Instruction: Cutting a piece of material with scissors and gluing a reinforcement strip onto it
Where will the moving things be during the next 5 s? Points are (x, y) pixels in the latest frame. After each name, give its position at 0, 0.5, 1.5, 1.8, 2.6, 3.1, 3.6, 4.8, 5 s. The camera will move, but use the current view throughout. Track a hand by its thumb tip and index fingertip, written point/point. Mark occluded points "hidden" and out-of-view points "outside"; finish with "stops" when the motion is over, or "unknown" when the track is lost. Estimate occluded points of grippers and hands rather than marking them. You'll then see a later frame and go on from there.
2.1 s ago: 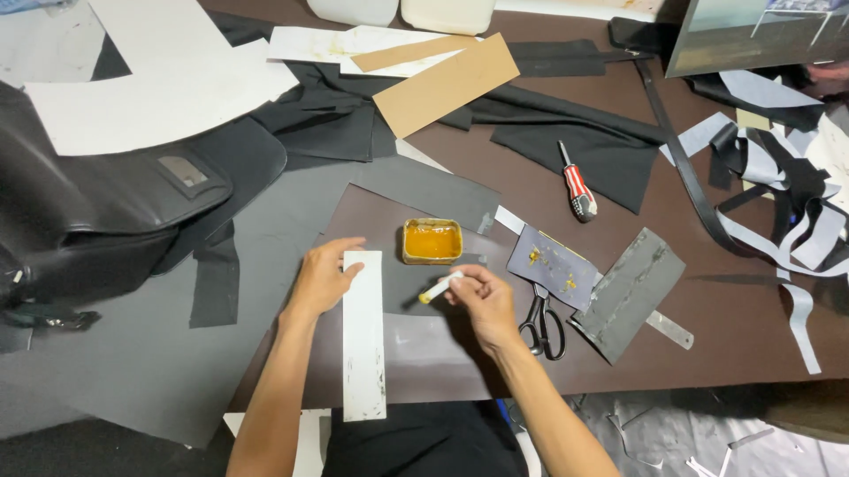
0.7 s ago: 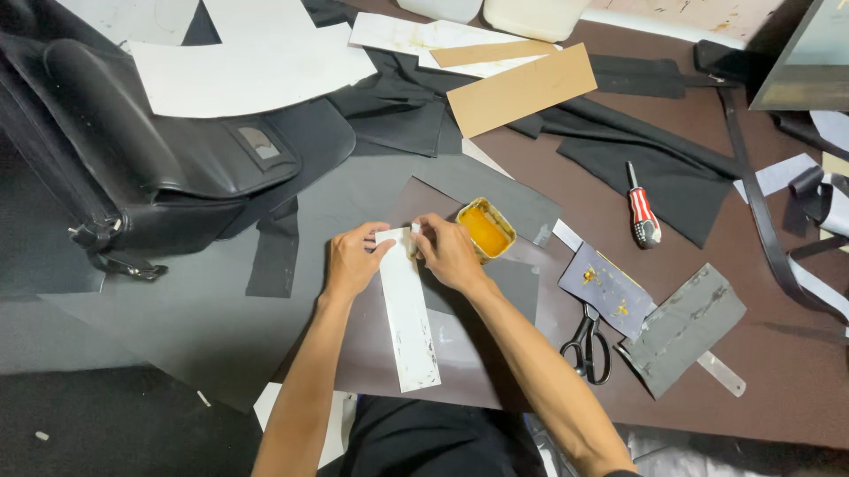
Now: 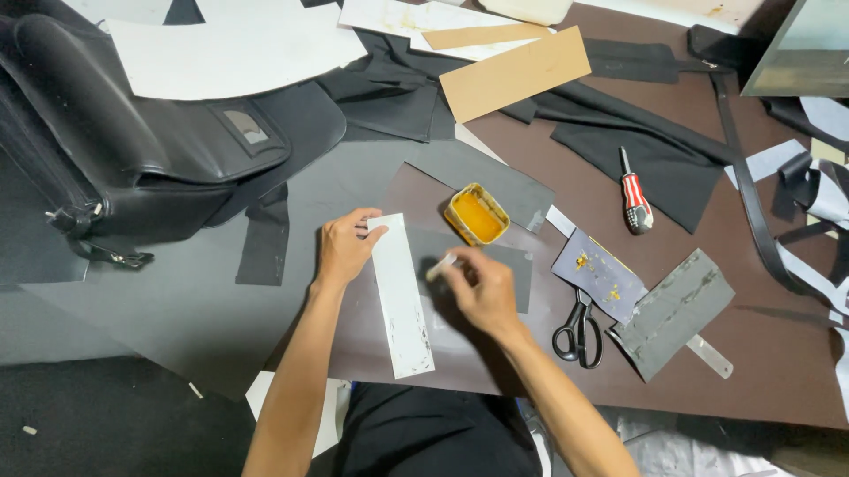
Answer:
white rectangular reinforcement strip: (401, 295) (408, 285) (410, 256) (406, 259) (406, 256) (407, 258) (406, 255) (399, 232) (401, 232)
small white glue brush: (440, 266) (484, 211) (508, 249) (449, 234) (425, 251) (425, 225) (430, 271) (484, 274) (444, 263)
right hand: (444, 266)/(448, 253) (486, 210)/(492, 202) (517, 241)/(521, 232) (459, 231)/(461, 222) (428, 250)/(430, 240) (428, 229)/(431, 220) (434, 277)/(434, 265) (494, 262)/(495, 253) (453, 260)/(458, 249)

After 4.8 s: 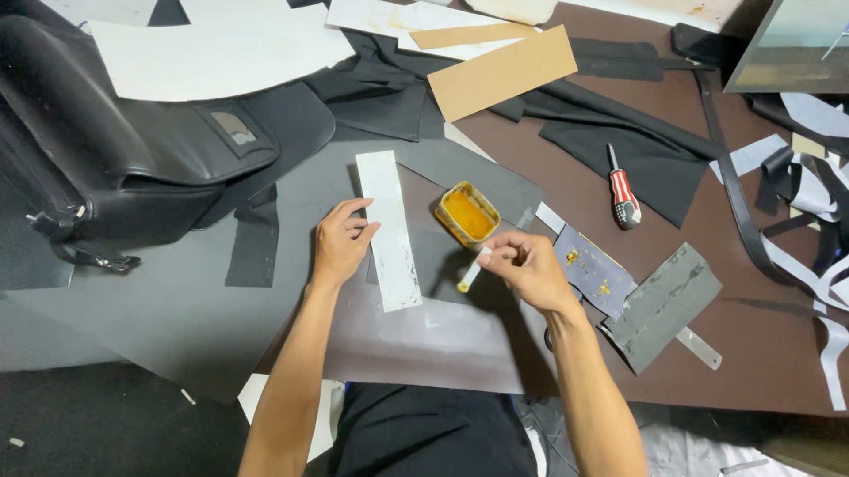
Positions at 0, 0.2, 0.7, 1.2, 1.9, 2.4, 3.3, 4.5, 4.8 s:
white rectangular reinforcement strip: (389, 231) (390, 230) (388, 230) (390, 231) (388, 231) (389, 230) (372, 225) (348, 250) (351, 251)
small white glue brush: (474, 270) (434, 261) (420, 271) (414, 248) (420, 295) (420, 288) (480, 208) (439, 250) (432, 272)
left hand: (377, 224)/(372, 201) (378, 224)/(373, 201) (377, 224)/(372, 201) (377, 225)/(372, 201) (376, 225)/(371, 202) (377, 225)/(372, 201) (360, 226)/(322, 191) (343, 259)/(302, 238) (344, 262)/(303, 241)
right hand: (484, 258)/(484, 250) (443, 257)/(448, 246) (421, 271)/(425, 262) (416, 250)/(416, 240) (423, 298)/(423, 288) (423, 290)/(423, 280) (484, 207)/(490, 200) (445, 253)/(450, 244) (436, 273)/(441, 265)

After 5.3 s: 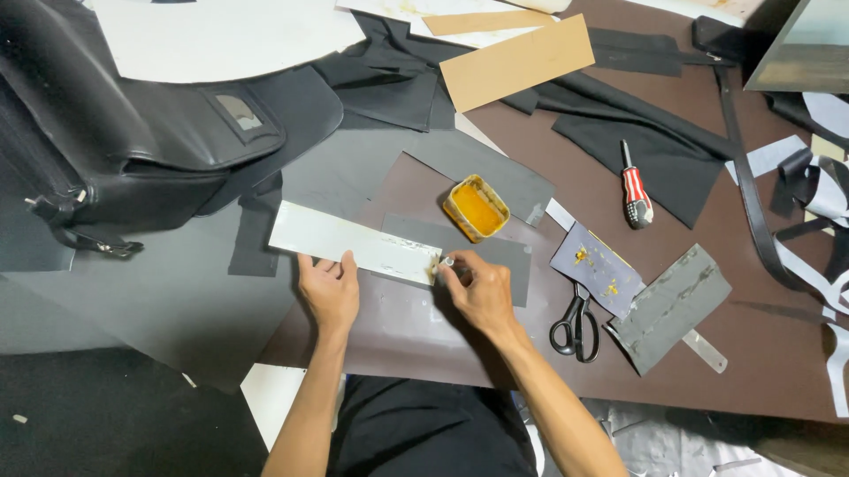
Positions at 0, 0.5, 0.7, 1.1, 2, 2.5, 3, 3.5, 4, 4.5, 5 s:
white rectangular reinforcement strip: (356, 244) (354, 247) (350, 255) (336, 258) (378, 291) (378, 290) (379, 289) (380, 287) (382, 276) (385, 270) (393, 264)
small white glue brush: (440, 265) (479, 234) (486, 209) (509, 213) (444, 235) (439, 240) (422, 256) (422, 249) (484, 202) (502, 237) (416, 247)
left hand: (350, 256)/(307, 231) (349, 259)/(306, 235) (348, 263)/(303, 239) (277, 262)/(271, 251) (344, 338)/(316, 336) (346, 338)/(320, 337) (346, 338)/(321, 337) (349, 337)/(324, 334) (353, 331)/(338, 314) (368, 326)/(346, 306) (372, 322)/(344, 297)
right hand: (442, 269)/(448, 261) (483, 239)/(489, 231) (487, 208)/(493, 201) (517, 214)/(521, 208) (450, 234)/(457, 235) (439, 240)/(445, 240) (422, 258)/(429, 252) (421, 253)/(429, 246) (490, 198)/(494, 196) (505, 226)/(513, 227) (422, 247)/(426, 244)

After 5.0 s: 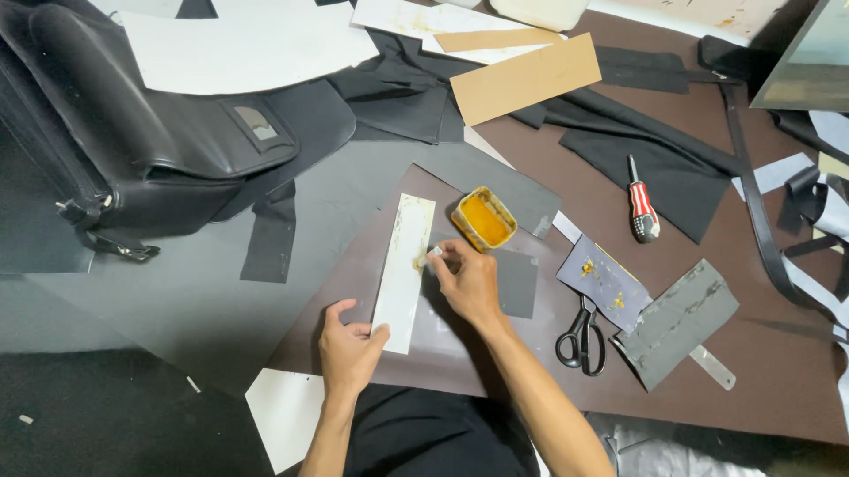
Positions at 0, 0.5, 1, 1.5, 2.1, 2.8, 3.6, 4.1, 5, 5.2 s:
white rectangular reinforcement strip: (403, 273) (404, 273) (404, 273) (411, 250) stops
small white glue brush: (427, 257) (429, 243) (451, 256) (505, 222) (457, 274) (435, 243) (500, 217) (479, 275) (433, 299) (462, 277)
left hand: (382, 330)/(354, 305) (383, 330)/(356, 306) (384, 328)/(358, 306) (400, 309)/(373, 284) (404, 301)/(375, 276) stops
right hand: (432, 257)/(437, 254) (429, 247)/(437, 241) (454, 255)/(459, 252) (509, 225)/(514, 218) (464, 273)/(469, 263) (436, 248)/(440, 242) (503, 219)/(508, 213) (486, 273)/(490, 264) (436, 303)/(439, 296) (469, 280)/(476, 270)

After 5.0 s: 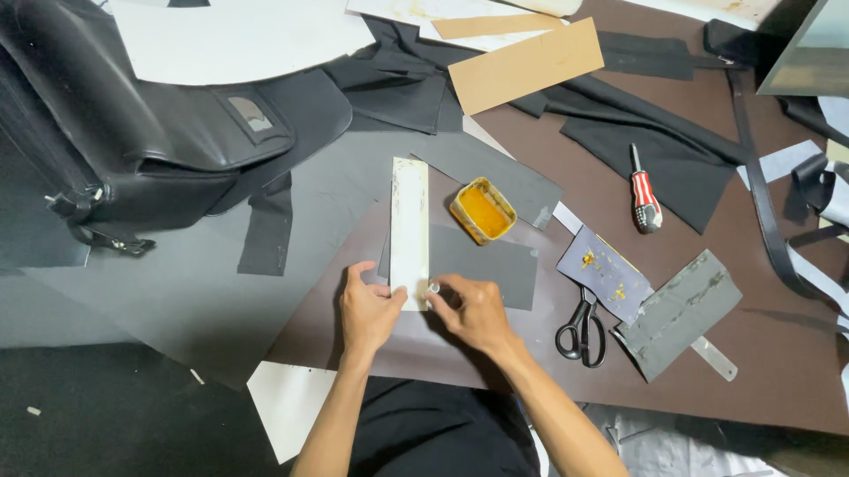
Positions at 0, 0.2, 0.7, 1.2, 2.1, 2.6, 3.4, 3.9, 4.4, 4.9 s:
white rectangular reinforcement strip: (410, 235) (412, 238) (419, 253) (366, 261) (367, 262) (368, 258) (343, 282) stops
small white glue brush: (428, 290) (458, 268) (504, 211) (512, 250) (457, 274) (461, 318) (574, 287) (541, 221) (517, 227) (509, 220)
left hand: (399, 292)/(372, 268) (400, 296)/(375, 268) (420, 296)/(414, 281) (412, 283)/(397, 276) (413, 282)/(398, 275) (412, 283)/(398, 273) (373, 334)/(366, 310) stops
right hand: (432, 294)/(435, 287) (465, 271)/(472, 260) (507, 212)/(512, 207) (522, 246)/(526, 240) (462, 277)/(468, 271) (471, 318)/(477, 308) (571, 305)/(584, 301) (547, 239)/(550, 233) (522, 242)/(529, 241) (510, 233)/(528, 218)

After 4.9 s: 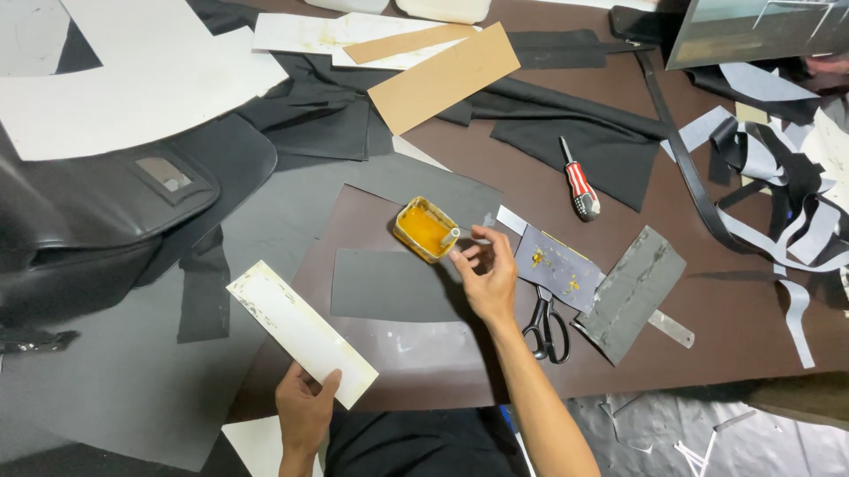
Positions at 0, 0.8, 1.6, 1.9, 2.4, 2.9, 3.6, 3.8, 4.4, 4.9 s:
white rectangular reinforcement strip: (302, 333) (304, 324) (312, 324) (312, 324) (312, 324) (312, 324) (305, 336) (314, 343) (329, 339) (396, 360)
small white glue brush: (450, 238) (455, 232) (472, 257) (486, 251) (579, 223) stops
small tub of yellow glue: (426, 229) (426, 229) (440, 230) (451, 225) (553, 194) stops
left hand: (339, 372)/(328, 352) (342, 373)/(277, 363) (450, 275)/(411, 199) (458, 263)/(432, 182) (552, 228)/(547, 154) (409, 277)/(403, 250) (311, 369)/(289, 352) (322, 370)/(300, 350) (323, 369)/(295, 349) (279, 366)/(234, 350)
right hand: (454, 250)/(469, 232) (454, 228)/(454, 225) (480, 271)/(482, 263) (493, 263)/(490, 256) (581, 237)/(587, 231) (549, 305)/(554, 288) (362, 417)/(376, 372) (377, 403)/(380, 393) (407, 390)/(405, 386) (511, 360)/(518, 365)

